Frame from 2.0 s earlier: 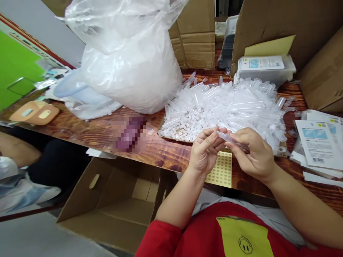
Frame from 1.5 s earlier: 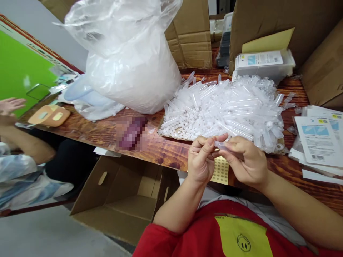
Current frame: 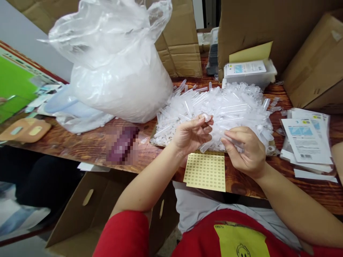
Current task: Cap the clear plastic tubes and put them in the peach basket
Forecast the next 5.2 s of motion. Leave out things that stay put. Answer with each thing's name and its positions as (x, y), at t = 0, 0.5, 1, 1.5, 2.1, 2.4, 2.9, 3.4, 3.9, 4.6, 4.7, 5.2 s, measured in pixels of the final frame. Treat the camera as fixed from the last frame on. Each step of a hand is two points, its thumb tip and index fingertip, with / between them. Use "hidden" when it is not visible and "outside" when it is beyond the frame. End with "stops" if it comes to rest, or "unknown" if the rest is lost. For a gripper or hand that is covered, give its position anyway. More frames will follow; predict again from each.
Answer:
clear plastic tube: (235, 142) (234, 130) (229, 130) (225, 133) (231, 131) (232, 131) (232, 132) (241, 124) (242, 97) hidden hidden hidden
clear plastic cap: (206, 118) (222, 121) (218, 126) (216, 128) (219, 127) (220, 127) (222, 127) (232, 123) hidden hidden hidden hidden
left hand: (209, 119)/(208, 119) (224, 123)/(220, 123) (221, 123)/(215, 135) (222, 116)/(211, 138) (218, 122)/(216, 131) (220, 124)/(217, 132) (222, 123)/(218, 132) (204, 128)/(200, 131) (171, 137)/(174, 138) (167, 135)/(166, 132) (168, 137)/(166, 134) (167, 140)/(165, 135)
right hand: (224, 140)/(224, 134) (232, 134)/(225, 127) (231, 136)/(218, 132) (227, 144)/(215, 138) (231, 134)/(228, 134) (226, 135)/(229, 128) (228, 132)/(228, 135) (234, 122)/(235, 127) (228, 103)/(233, 97) (204, 138)/(204, 142) (199, 138)/(198, 142) (171, 123)/(169, 120)

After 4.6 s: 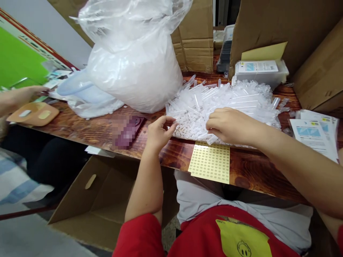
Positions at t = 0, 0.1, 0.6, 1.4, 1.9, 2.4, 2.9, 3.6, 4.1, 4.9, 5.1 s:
clear plastic tube: hidden hidden hidden (213, 146) (235, 181) (239, 164) (257, 159) (262, 164) (248, 168) (248, 173) (243, 174)
small white nozzle tip: (176, 122) (176, 126) (173, 127) (193, 148) (216, 168) (225, 156) (243, 152) (238, 153) hidden hidden hidden
clear plastic cap: hidden hidden hidden hidden hidden hidden hidden (227, 152) (233, 162) (230, 169) (228, 169)
left hand: (176, 125)/(175, 122) (177, 127)/(174, 124) (175, 130)/(174, 125) (192, 153)/(190, 145) (210, 160)/(222, 163) (217, 152)/(225, 151) (197, 131)/(198, 128) (230, 157)/(231, 149) (238, 167)/(238, 159) (238, 170)/(235, 165) (236, 170)/(233, 166)
right hand: (212, 129)/(212, 133) (207, 130)/(205, 134) (180, 115)/(177, 112) (203, 153)/(206, 148) (227, 184)/(227, 173) (240, 158)/(241, 166) (260, 159)/(256, 158) (255, 168)/(255, 158) (252, 176)/(247, 165) (250, 176)/(245, 172) (247, 178)/(242, 171)

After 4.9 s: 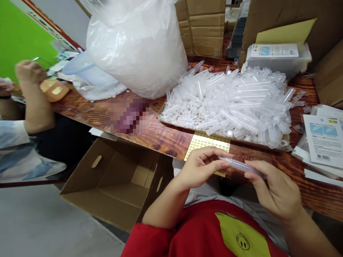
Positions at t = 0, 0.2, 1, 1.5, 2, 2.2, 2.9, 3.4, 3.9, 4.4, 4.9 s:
clear plastic tube: (245, 168) (239, 168) (257, 98) hidden hidden hidden hidden hidden hidden hidden hidden
clear plastic tube: hidden hidden hidden hidden hidden hidden (208, 123) (225, 170) (241, 191) (258, 162) (250, 169)
small white nozzle tip: hidden hidden hidden hidden (182, 112) (178, 109) (187, 127) (204, 161) (222, 180) (246, 154) (233, 160)
left hand: (233, 163)/(232, 158) (232, 163)/(230, 160) (177, 119)/(183, 118) (180, 119)/(184, 118) (180, 113)/(182, 114) (179, 111)/(179, 110) (190, 131)/(187, 126) (198, 159)/(204, 157) (217, 178)/(223, 179) (200, 116)/(202, 115) (202, 118)/(205, 116)
right hand: (247, 171)/(242, 166) (244, 173)/(239, 165) (248, 100)/(250, 94) (210, 108)/(213, 104) (190, 100)/(188, 98) (186, 88)/(190, 90) (194, 129)/(207, 123) (218, 172)/(218, 162) (233, 189)/(235, 182) (261, 162)/(257, 158) (243, 168)/(243, 162)

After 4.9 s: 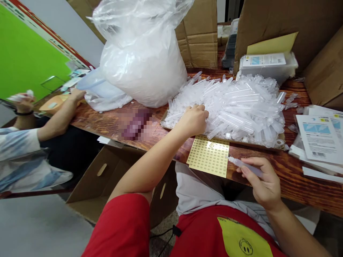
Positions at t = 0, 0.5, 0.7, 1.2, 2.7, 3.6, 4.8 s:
clear plastic tube: (249, 168) (251, 162) (249, 160) (244, 160) (241, 164) hidden hidden
small white nozzle tip: (232, 160) (234, 152) (229, 146) hidden hidden hidden hidden
clear plastic cap: hidden (200, 119) (212, 136) (230, 153) (227, 156) hidden hidden
left hand: (202, 122)/(205, 120) (205, 124)/(199, 120) (213, 137)/(214, 133) (230, 152)/(230, 149) (230, 160)/(234, 156) (182, 125)/(186, 123) (185, 124)/(184, 123)
right hand: (242, 167)/(241, 161) (242, 164)/(246, 155) (238, 164)/(243, 154) (244, 167)/(237, 159) (240, 157)/(238, 162) (230, 103)/(235, 99) (201, 103)/(204, 108)

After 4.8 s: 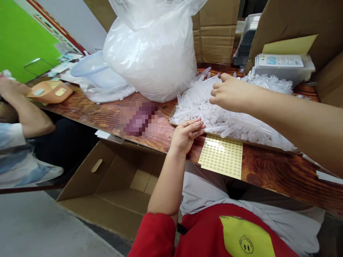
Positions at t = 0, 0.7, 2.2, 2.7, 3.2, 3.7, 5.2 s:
clear plastic tube: hidden (232, 134) (265, 134) (270, 120) (253, 127) (252, 130) (249, 129)
clear plastic cap: hidden hidden (205, 113) (238, 110) (237, 122) (241, 124) (239, 125)
left hand: (202, 122)/(199, 120) (215, 128)/(214, 130) (206, 117)/(207, 114) (239, 116)/(235, 109) (238, 126)/(236, 121) (243, 120)/(235, 125) (242, 119)/(233, 129)
right hand: (216, 101)/(219, 106) (235, 140)/(232, 141) (254, 134)/(256, 130) (261, 123)/(265, 114) (247, 131)/(247, 123) (253, 136)/(245, 132) (247, 135)/(245, 128)

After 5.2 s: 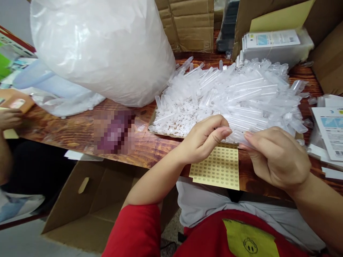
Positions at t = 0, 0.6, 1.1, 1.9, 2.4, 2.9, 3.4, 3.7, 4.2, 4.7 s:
clear plastic tube: (245, 140) (243, 138) (246, 140) (292, 65) (283, 67) hidden hidden hidden hidden hidden
clear plastic tube: hidden hidden hidden hidden hidden hidden hidden (199, 122) (227, 181) (269, 204)
small white nozzle tip: hidden hidden hidden hidden hidden (183, 120) (177, 119) (174, 127) (204, 174) (242, 187)
clear plastic cap: (232, 134) (229, 134) (233, 137) (276, 66) hidden hidden hidden hidden hidden hidden
left hand: (234, 129)/(224, 139) (241, 138)/(227, 139) (241, 148)/(233, 143) (176, 125)/(182, 123) (181, 126)/(185, 121) (185, 121)/(183, 118) (178, 117)/(173, 115) (168, 121)/(167, 120) (197, 176)/(201, 162) (241, 187)/(234, 177)
right hand: (243, 146)/(240, 140) (245, 136)/(241, 146) (247, 136)/(249, 148) (275, 70)/(277, 66) (277, 66)/(275, 73) (208, 81)/(201, 83) (192, 86)/(193, 85) (202, 130)/(203, 129) (242, 195)/(229, 187) (265, 209)/(262, 205)

